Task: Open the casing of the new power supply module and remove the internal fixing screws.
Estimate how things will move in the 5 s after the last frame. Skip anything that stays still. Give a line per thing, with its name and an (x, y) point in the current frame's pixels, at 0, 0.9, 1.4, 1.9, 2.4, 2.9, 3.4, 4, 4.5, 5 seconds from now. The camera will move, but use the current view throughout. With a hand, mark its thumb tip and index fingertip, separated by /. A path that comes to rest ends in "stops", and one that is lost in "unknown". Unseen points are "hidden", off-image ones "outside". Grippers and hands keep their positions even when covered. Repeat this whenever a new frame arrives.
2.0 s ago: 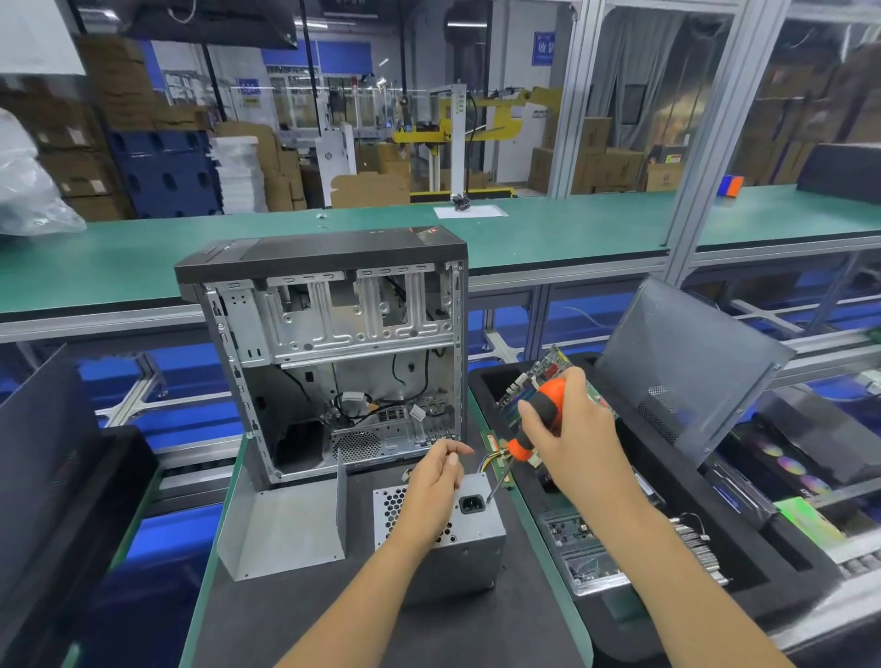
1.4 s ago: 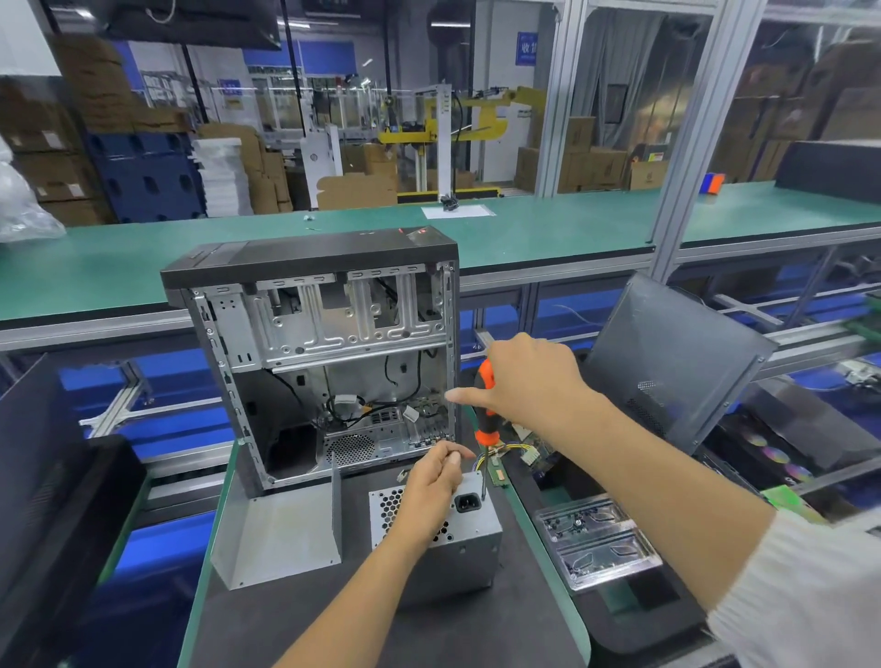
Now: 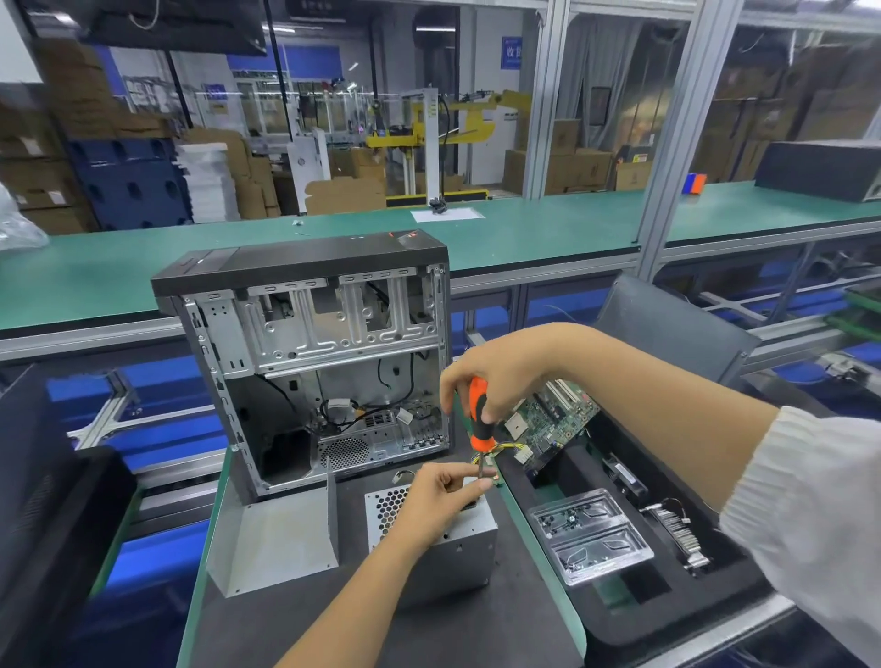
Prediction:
left hand: (489, 475)/(498, 471) (488, 477)/(493, 484) (489, 476)/(490, 483) (489, 473)/(492, 483) (487, 475)/(490, 483) (488, 474)/(489, 485) (488, 475)/(487, 485) (489, 474)/(488, 484) (487, 473)/(487, 484) (489, 476)/(484, 490)
right hand: (478, 418)/(448, 409) (456, 386)/(503, 383) (453, 385)/(502, 375) (454, 386)/(485, 381) (467, 397)/(492, 392) (472, 394)/(485, 383) (477, 396)/(482, 385) (473, 408)/(468, 380) (479, 409)/(471, 381) (469, 404)/(470, 377)

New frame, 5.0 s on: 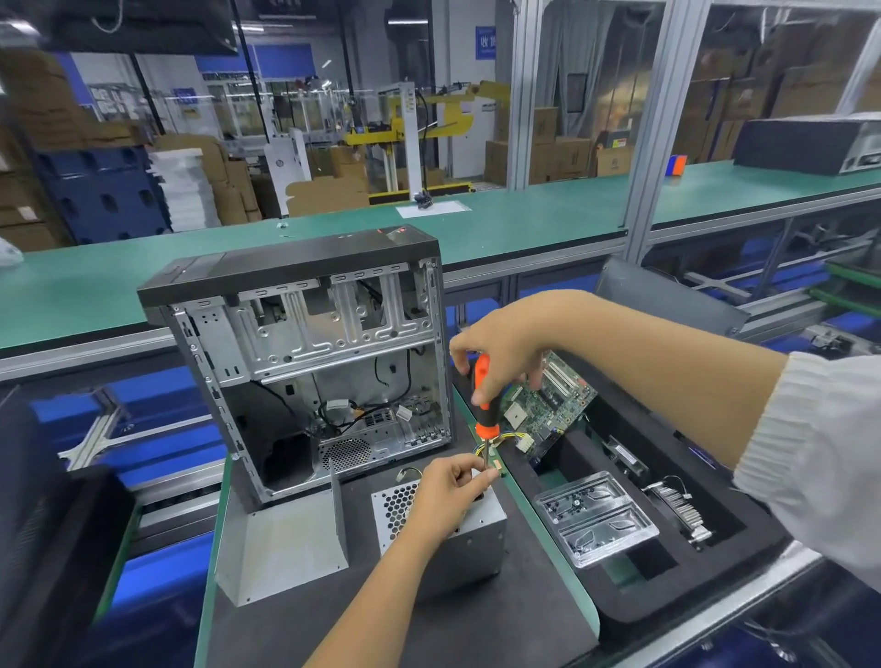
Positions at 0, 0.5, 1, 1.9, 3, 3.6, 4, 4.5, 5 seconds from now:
orange and black screwdriver: (487, 416) (478, 410) (485, 412) (487, 418) (495, 396) (451, 389) (412, 452) (424, 448) (430, 449)
left hand: (495, 467)/(491, 481) (492, 465)/(492, 476) (494, 465)/(493, 480) (496, 469)/(492, 485) (455, 464)/(476, 461) (345, 471)/(362, 476) (286, 603)/(314, 603) (323, 648)/(343, 639) (309, 644)/(335, 619)
right hand: (472, 396)/(472, 370) (437, 397)/(470, 361) (441, 391)/(491, 364) (448, 396)/(497, 376) (489, 374)/(490, 362) (458, 356)/(477, 381) (427, 449)/(422, 457) (445, 447)/(433, 457) (458, 445)/(441, 457)

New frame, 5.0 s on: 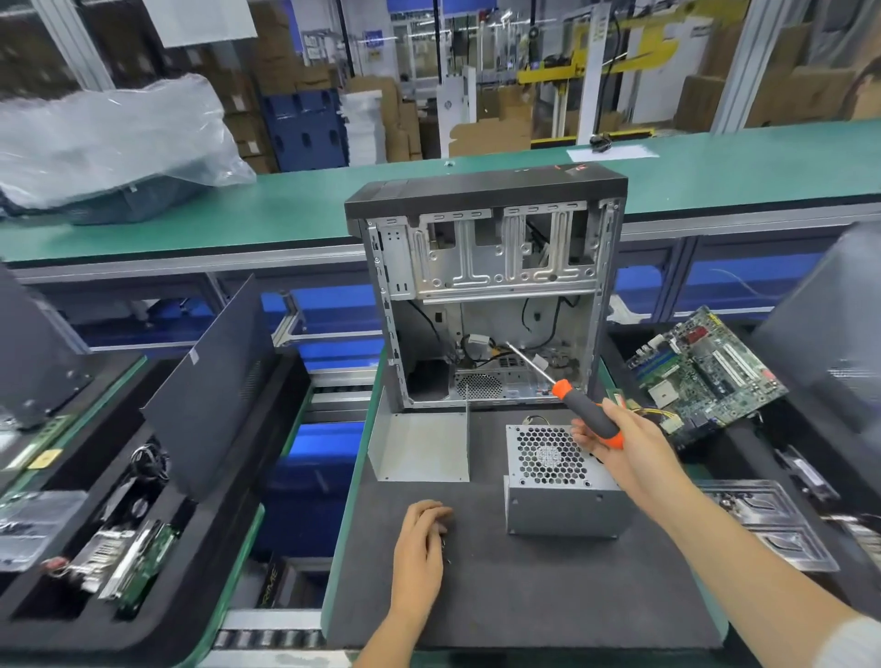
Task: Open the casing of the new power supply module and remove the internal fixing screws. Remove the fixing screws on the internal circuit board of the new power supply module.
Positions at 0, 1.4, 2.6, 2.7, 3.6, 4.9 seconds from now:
orange and black screwdriver: (571, 398) (632, 437) (616, 494) (620, 498) (605, 532) (606, 533)
grey metal power supply module: (566, 479) (564, 464) (554, 499) stops
left hand: (430, 529)/(454, 518) (543, 480)/(538, 472) (536, 507)/(545, 507) (535, 507)/(542, 509) (542, 508)/(546, 511) (546, 508)/(547, 512)
right hand: (603, 401)/(582, 409) (606, 467)/(620, 463) (603, 524)/(600, 519) (609, 529)/(607, 523) (631, 545)/(611, 533) (639, 541)/(619, 530)

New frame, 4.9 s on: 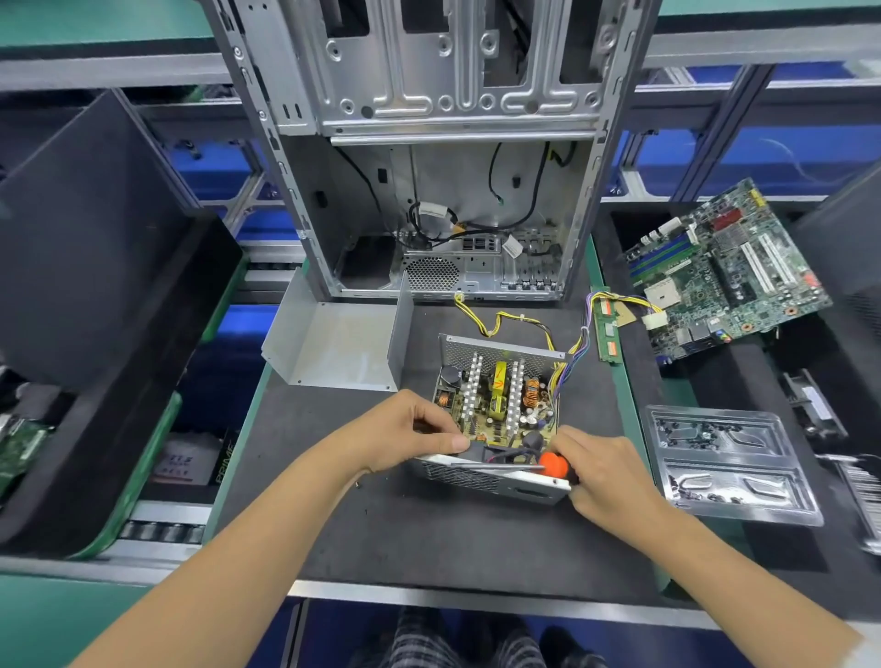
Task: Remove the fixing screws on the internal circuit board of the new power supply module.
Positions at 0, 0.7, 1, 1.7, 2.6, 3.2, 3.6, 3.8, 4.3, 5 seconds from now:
orange and black screwdriver: (549, 466) (558, 467) (563, 468) (569, 406) (512, 359) (347, 317) (347, 313) (419, 273) (581, 309) (642, 278)
black cooling fan: (465, 452) (465, 450) (465, 450) (465, 450) (452, 417) (333, 331) (347, 339) (360, 336) stops
left hand: (473, 440)/(472, 448) (470, 441)/(469, 447) (471, 440)/(470, 448) (468, 435)/(471, 438) (416, 386)/(425, 390) (291, 330)/(314, 316) (299, 340)/(325, 328) (353, 309)/(361, 306) (531, 429)/(559, 397) (531, 448)/(557, 443)
right hand: (587, 478)/(566, 465) (575, 487)/(556, 472) (574, 480)/(558, 471) (549, 422)/(536, 406) (483, 393)/(486, 392) (355, 323)/(348, 315) (371, 325)/(358, 327) (405, 303)/(424, 301) (580, 318)/(591, 295) (654, 220)/(670, 232)

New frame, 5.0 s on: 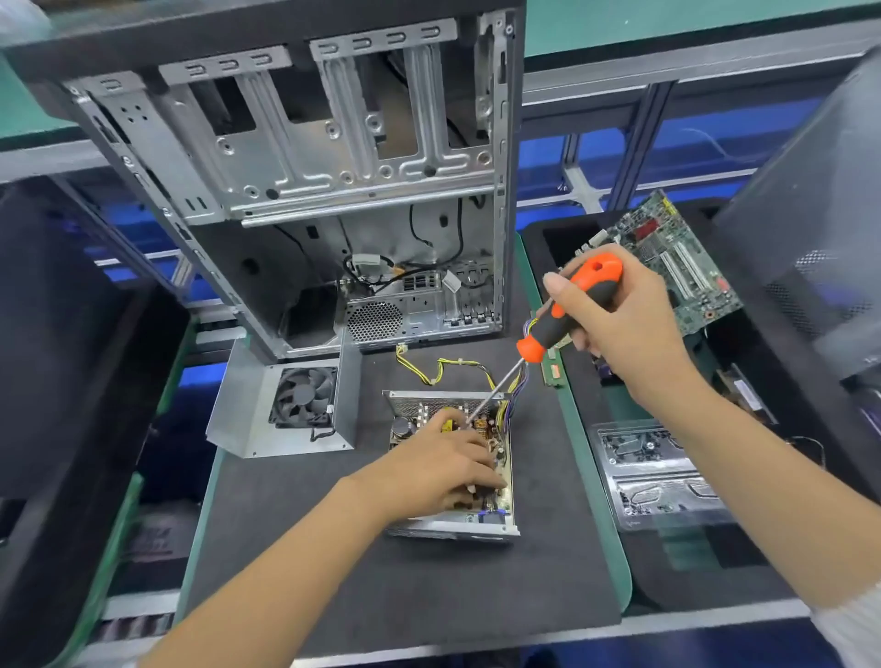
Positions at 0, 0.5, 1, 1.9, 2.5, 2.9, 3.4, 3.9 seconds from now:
orange and black screwdriver: (548, 329) (534, 360) (501, 428) (503, 441) (479, 447) (490, 479) (473, 474) (483, 480)
left hand: (483, 491)/(508, 481) (494, 484)/(516, 460) (473, 441)/(488, 436) (478, 455)/(488, 451) (482, 479)/(478, 462) (488, 501)/(479, 494) (505, 505)/(505, 495) (514, 510)/(524, 497)
right hand: (548, 276)/(567, 282) (522, 304)/(548, 302) (476, 407)/(498, 391) (473, 430)/(495, 410) (447, 461)/(462, 433) (507, 478)/(461, 477) (496, 464)/(466, 435) (469, 460)/(507, 434)

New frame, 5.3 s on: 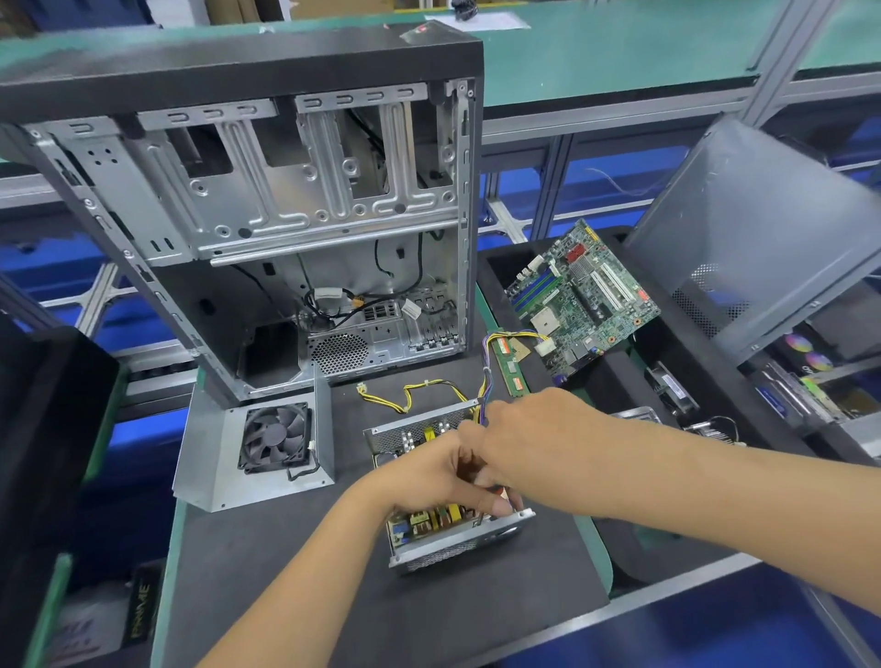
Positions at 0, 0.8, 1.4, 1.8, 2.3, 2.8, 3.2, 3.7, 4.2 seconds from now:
orange and black screwdriver: hidden hidden (481, 474) (486, 481) (492, 480) (497, 477) (503, 472) (497, 480) (499, 482)
left hand: (508, 506)/(509, 500) (508, 500)/(517, 484) (509, 493)/(516, 481) (510, 496)/(519, 483) (513, 498)/(523, 481) (519, 503)/(538, 483) (522, 498)/(524, 481) (521, 498)/(525, 485) (517, 506)/(525, 489)
right hand: (485, 459)/(472, 426) (508, 479)/(464, 475) (513, 465)/(459, 453) (477, 460)/(490, 432) (460, 451)/(487, 428) (476, 446)/(496, 427) (493, 501)/(485, 436) (501, 507)/(470, 446) (505, 507)/(465, 461)

